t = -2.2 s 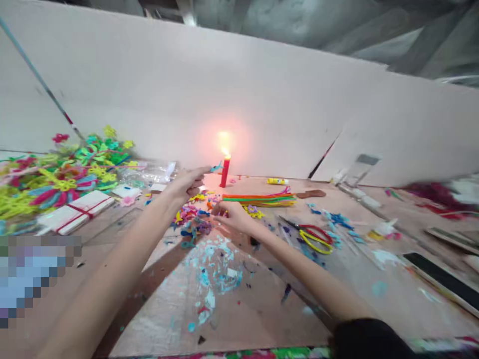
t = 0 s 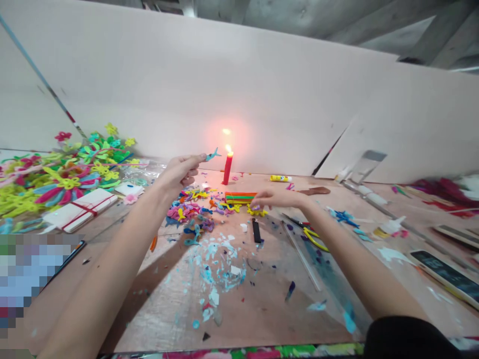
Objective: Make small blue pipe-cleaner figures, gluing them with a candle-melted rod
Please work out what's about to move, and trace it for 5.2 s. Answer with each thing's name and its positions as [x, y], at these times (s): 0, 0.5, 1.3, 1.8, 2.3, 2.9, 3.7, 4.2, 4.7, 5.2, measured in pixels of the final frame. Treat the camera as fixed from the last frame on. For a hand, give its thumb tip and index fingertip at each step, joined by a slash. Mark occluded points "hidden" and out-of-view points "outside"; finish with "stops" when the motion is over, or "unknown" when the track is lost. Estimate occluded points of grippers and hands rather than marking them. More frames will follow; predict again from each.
light blue pipe-cleaner fish: [212, 156] [209, 153] [207, 154] [197, 144] [210, 152] [219, 158] [222, 159] [222, 156] [222, 152] [224, 159]
string of dark and light blue pipe-cleaner fish: [195, 228] [195, 228] [198, 225] [220, 198] [231, 183] [229, 198] [219, 198] [217, 198] [209, 201] [218, 201]
left hand: [208, 158]/[205, 161] [206, 155]/[200, 160] [205, 154]/[200, 160] [192, 145]/[183, 156] [205, 151]/[202, 158] [216, 156]/[211, 164] [221, 157]/[217, 165] [219, 155]/[215, 163] [216, 153]/[215, 158] [221, 158]/[220, 164]
right hand: [252, 202]/[262, 205] [204, 213]/[203, 212] [206, 194]/[203, 197] [227, 164]/[225, 161] [246, 147]/[246, 139] [238, 156]/[239, 151] [234, 156]/[229, 162] [234, 155]/[224, 165] [233, 161]/[224, 172] [236, 158]/[227, 167]

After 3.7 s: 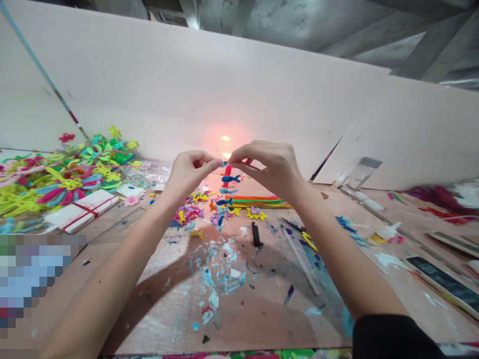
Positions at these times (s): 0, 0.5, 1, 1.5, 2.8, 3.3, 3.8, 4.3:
light blue pipe-cleaner fish: [225, 164] [224, 160] [224, 157] [226, 163] [231, 167] [233, 167] stops
left hand: [223, 162]/[219, 169] [222, 159]/[218, 167] [219, 157]/[217, 162] [223, 162]/[222, 168] [229, 166]/[226, 171] [231, 166]/[227, 172] stops
right hand: [236, 160]/[231, 167] [237, 160]/[227, 169] [236, 166]/[226, 176] [238, 163]/[229, 171] [240, 161]/[236, 167] [239, 162]/[236, 164] [239, 161]/[234, 162] [240, 161]/[234, 161]

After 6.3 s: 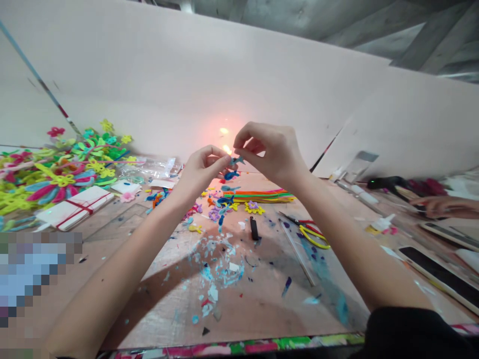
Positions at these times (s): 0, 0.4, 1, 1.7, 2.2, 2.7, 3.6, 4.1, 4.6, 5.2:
left hand: [233, 157]/[229, 161] [235, 164]/[231, 159] [234, 164]/[230, 160] [237, 165]/[234, 162] [239, 167]/[236, 164] [237, 164]/[233, 161] [239, 168]/[233, 164] [238, 169]/[232, 166] [239, 168]/[234, 166] [239, 163]/[236, 160]
right hand: [242, 149]/[237, 151] [241, 149]/[236, 150] [240, 148]/[235, 149] [237, 151]/[238, 150] [240, 153]/[239, 150] [244, 145]/[243, 142] [230, 153]/[235, 162] [233, 155]/[236, 162] [235, 152]/[237, 162] [244, 158]/[246, 167]

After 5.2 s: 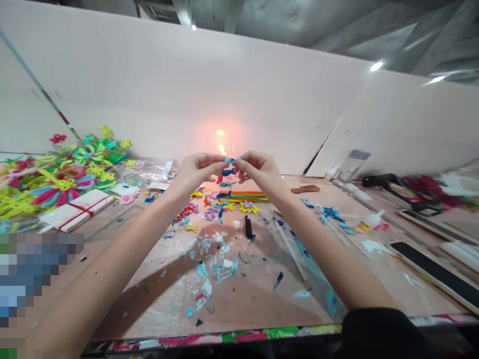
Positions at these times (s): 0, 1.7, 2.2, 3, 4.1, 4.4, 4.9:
light blue pipe-cleaner fish: [231, 161] [229, 183] [228, 185] [223, 185] [223, 182] stops
string of dark and light blue pipe-cleaner fish: [224, 192] [226, 212] [225, 214] [219, 217] stops
left hand: [228, 164]/[226, 161] outside outside [22, 283]/[27, 262] [11, 281]/[34, 263] [17, 280]/[35, 266] outside/[18, 286]
right hand: [232, 159]/[235, 167] [231, 182]/[234, 189] [230, 184]/[233, 190] [225, 185]/[229, 191] [224, 183]/[229, 187] [224, 183]/[230, 187] [228, 183]/[233, 189]

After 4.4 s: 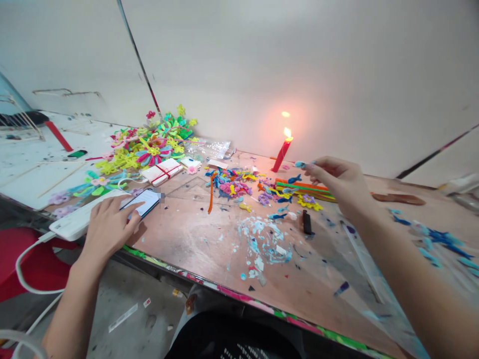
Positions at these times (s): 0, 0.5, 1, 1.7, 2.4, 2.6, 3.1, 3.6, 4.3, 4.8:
light blue pipe-cleaner fish: [301, 165] [305, 165] [312, 166] [315, 135] [304, 134] [303, 137] [304, 138] [305, 140] [309, 142] [311, 144]
string of dark and light blue pipe-cleaner fish: [285, 197] [287, 199] [294, 200] [297, 179] [293, 178] [288, 179] [292, 184] [296, 184] [300, 187] [301, 187]
left hand: [136, 209]/[141, 203] [127, 220]/[134, 213] [132, 221]/[137, 211] [288, 133]/[295, 135] [308, 141]/[301, 137] [307, 143]/[299, 140] [299, 146]/[299, 142] [308, 148]/[300, 146] [312, 152]/[301, 146] [311, 152]/[305, 143]
right hand: [303, 165]/[307, 172] [308, 166]/[310, 174] [315, 167]/[316, 175] [319, 136]/[320, 146] [310, 137]/[305, 145] [313, 136]/[307, 143] [296, 137]/[294, 135] [314, 129]/[311, 133] stops

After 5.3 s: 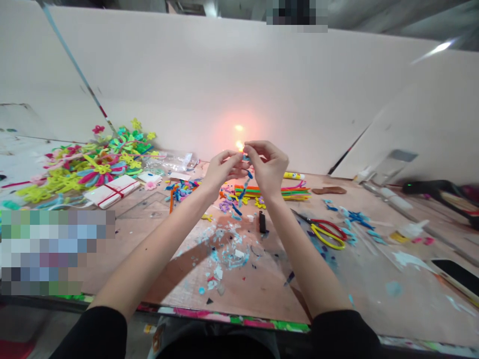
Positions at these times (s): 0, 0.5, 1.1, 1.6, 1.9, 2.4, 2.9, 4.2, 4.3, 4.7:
string of dark and light blue pipe-cleaner fish: [242, 193] [239, 190] [231, 189] [235, 189] [236, 191] [235, 193] [238, 193] [237, 193] [236, 191] [232, 185]
right hand: [247, 146]/[245, 146] [245, 148]/[241, 149] [243, 149]/[241, 151] [247, 147]/[245, 149] [249, 146]/[249, 147] [247, 149]/[246, 152] [244, 151]/[246, 154] [242, 160]/[243, 160] [243, 158]/[244, 159] [236, 163]/[235, 165]

